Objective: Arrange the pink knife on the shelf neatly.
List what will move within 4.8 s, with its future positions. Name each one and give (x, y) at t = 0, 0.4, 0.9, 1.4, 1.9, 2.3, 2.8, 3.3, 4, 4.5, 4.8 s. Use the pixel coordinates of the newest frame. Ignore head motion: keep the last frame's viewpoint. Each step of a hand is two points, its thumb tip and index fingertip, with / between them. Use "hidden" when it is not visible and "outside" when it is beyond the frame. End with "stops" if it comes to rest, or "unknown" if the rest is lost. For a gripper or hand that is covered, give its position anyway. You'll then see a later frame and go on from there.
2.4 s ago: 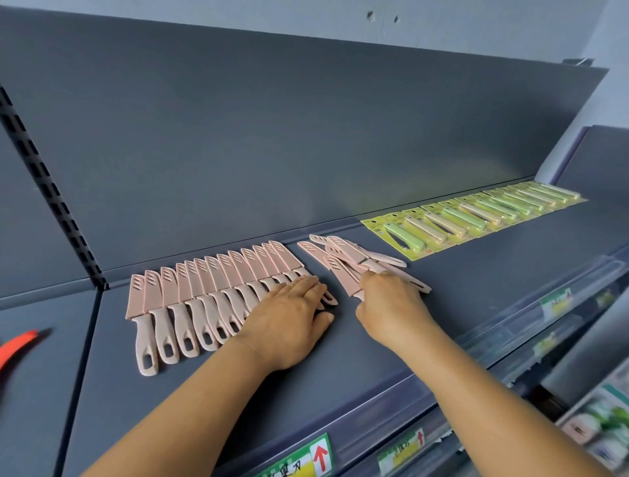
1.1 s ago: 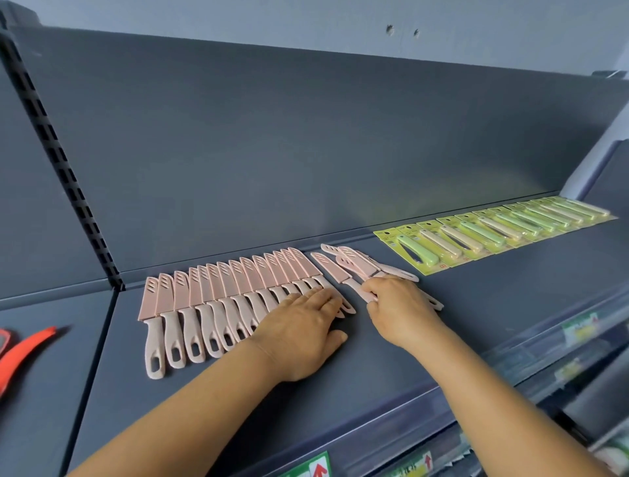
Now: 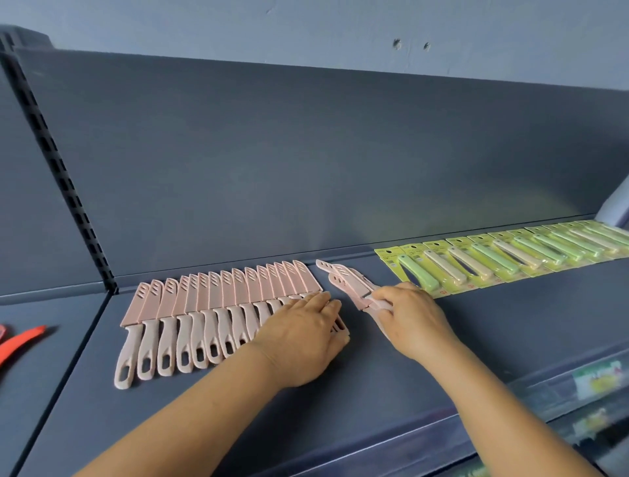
pink sheathed knife: (371, 297) (369, 288) (327, 285) (334, 289) stops
pink sheathed knife: (366, 307) (366, 307) (366, 307) (378, 299) (380, 282) (340, 286) stops
pink sheathed knife: hidden hidden hidden (401, 291) (401, 291) (401, 291) (388, 291) (379, 288) (363, 284) (361, 285) (357, 285)
pink sheathed knife: (362, 280) (362, 280) (362, 280) (362, 280) (362, 280) (362, 280) (362, 280) (362, 280) (374, 274) stops
left hand: (349, 327)/(342, 289) (351, 320)/(340, 287) (349, 318)/(340, 274) (360, 325)/(357, 293) (358, 326)/(355, 295) (361, 326)/(356, 294) (363, 323)/(364, 295) (366, 326)/(364, 296) (370, 329)/(368, 293) (389, 324)/(378, 294) (392, 313)/(372, 304)
right hand: (378, 304)/(371, 287) (381, 287)/(372, 283) (339, 285)/(335, 290) (382, 301)/(375, 296) (388, 287)/(378, 271) (357, 286)/(339, 273) (388, 302)/(377, 289) (381, 296)/(372, 293) (399, 284)/(390, 283) (390, 281)/(393, 280) (401, 277)/(394, 274)

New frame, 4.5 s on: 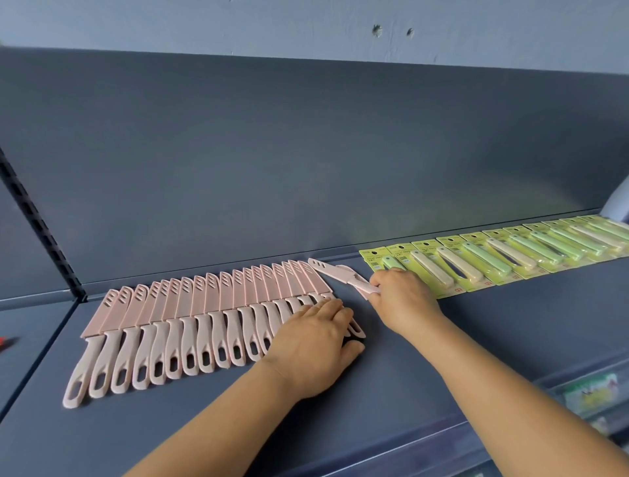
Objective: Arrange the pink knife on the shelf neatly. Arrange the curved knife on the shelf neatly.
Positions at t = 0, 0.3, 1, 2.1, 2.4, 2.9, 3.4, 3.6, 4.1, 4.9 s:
pink sheathed knife: (355, 279) (354, 274) (336, 286) (339, 292) (337, 290) (337, 290) (337, 290) (337, 290) (337, 290) hidden
pink sheathed knife: (372, 298) (372, 298) (372, 298) (362, 288) (349, 284) (346, 289) (345, 291) (344, 290) (344, 290) hidden
left hand: (362, 335)/(355, 301) (363, 324)/(348, 311) (358, 320)/(348, 304) (371, 334)/(370, 301) (371, 342)/(364, 303) (361, 340)/(358, 300) (361, 341)/(354, 306) (338, 325)/(328, 288) (12, 403)/(26, 349) outside
right hand: (370, 286)/(373, 284) (380, 283)/(373, 279) (367, 297)/(351, 297) (376, 296)/(368, 296) (365, 295)/(356, 298) (364, 298)/(361, 305) (364, 301)/(356, 305) (355, 297)/(357, 281) (91, 350)/(96, 307) outside

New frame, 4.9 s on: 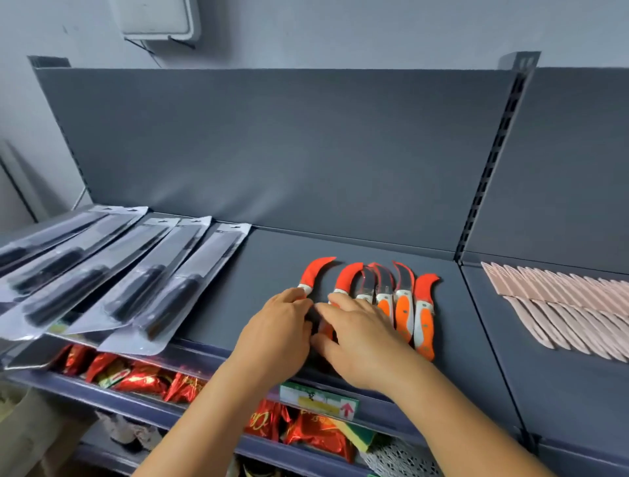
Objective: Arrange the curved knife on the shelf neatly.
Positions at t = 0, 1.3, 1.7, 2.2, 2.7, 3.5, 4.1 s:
orange curved knife: (304, 290) (289, 266) (307, 265) stops
orange curved knife: (340, 294) (316, 272) (327, 267) stops
orange curved knife: (364, 300) (364, 300) (364, 300) (375, 301) (368, 282) (360, 272) (360, 272)
orange curved knife: (384, 299) (384, 299) (384, 299) (391, 298) (388, 287) (380, 275) (380, 275)
orange curved knife: (403, 296) (403, 296) (403, 296) (403, 293) (405, 286) (397, 277) (399, 277)
orange curved knife: (424, 308) (424, 308) (424, 308) (424, 308) (424, 308) (449, 312) (434, 293)
left hand: (308, 312)/(319, 295) (286, 293)/(302, 261) (302, 289)/(320, 260) (421, 355)/(410, 310) (379, 315)/(389, 293) (411, 320)/(425, 289) (403, 309)/(419, 295)
right hand: (311, 327)/(311, 300) (306, 291)/(309, 271) (323, 284)/(323, 261) (413, 312)/(381, 295) (384, 308)/(383, 285) (415, 310)/(429, 317) (431, 300)/(428, 282)

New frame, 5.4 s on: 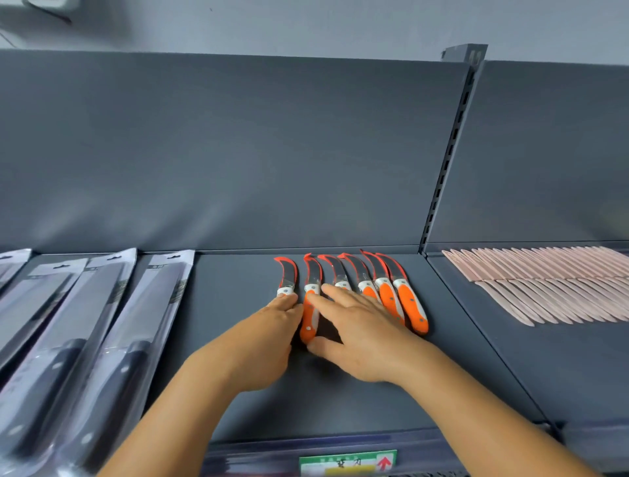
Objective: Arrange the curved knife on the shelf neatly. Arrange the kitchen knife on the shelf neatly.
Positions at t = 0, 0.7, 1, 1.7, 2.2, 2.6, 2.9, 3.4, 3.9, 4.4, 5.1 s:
packaged kitchen knife: (8, 268) (8, 268) (8, 268) (8, 268) outside outside outside outside stops
packaged kitchen knife: (27, 313) (27, 313) (27, 313) (27, 313) (27, 313) (27, 313) (27, 313) (27, 313) outside outside outside
packaged kitchen knife: (69, 339) (69, 339) (69, 339) (69, 339) (69, 339) (69, 339) (69, 339) (69, 339) (58, 349) outside outside
left hand: (287, 337)/(310, 323) (294, 335)/(308, 316) (280, 335)/(283, 284) outside outside outside outside outside outside outside outside
right hand: (303, 334)/(302, 286) (305, 331)/(303, 300) (288, 325)/(287, 285) outside outside outside outside outside outside outside outside

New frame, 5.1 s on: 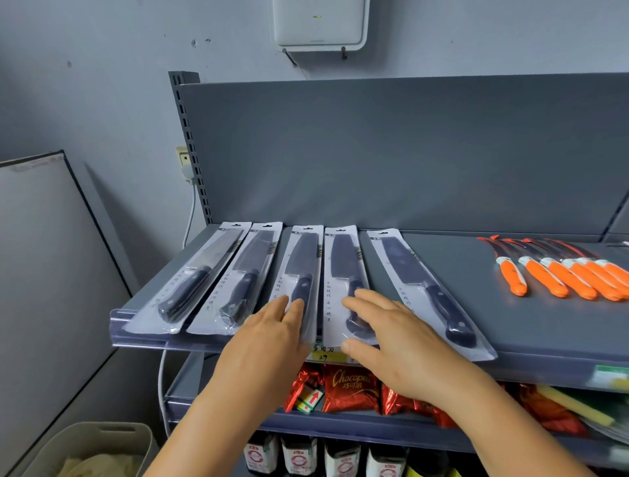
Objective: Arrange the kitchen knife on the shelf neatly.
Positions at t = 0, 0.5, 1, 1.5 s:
packaged kitchen knife: (421, 284) (419, 285) (402, 283) (401, 283)
left hand: (314, 325)/(306, 275) (383, 330)/(382, 281) (371, 328)/(379, 282) (392, 333)/(379, 284)
right hand: (339, 331)/(337, 283) (431, 319)/(431, 294) (401, 314)/(417, 299) (399, 312)/(412, 303)

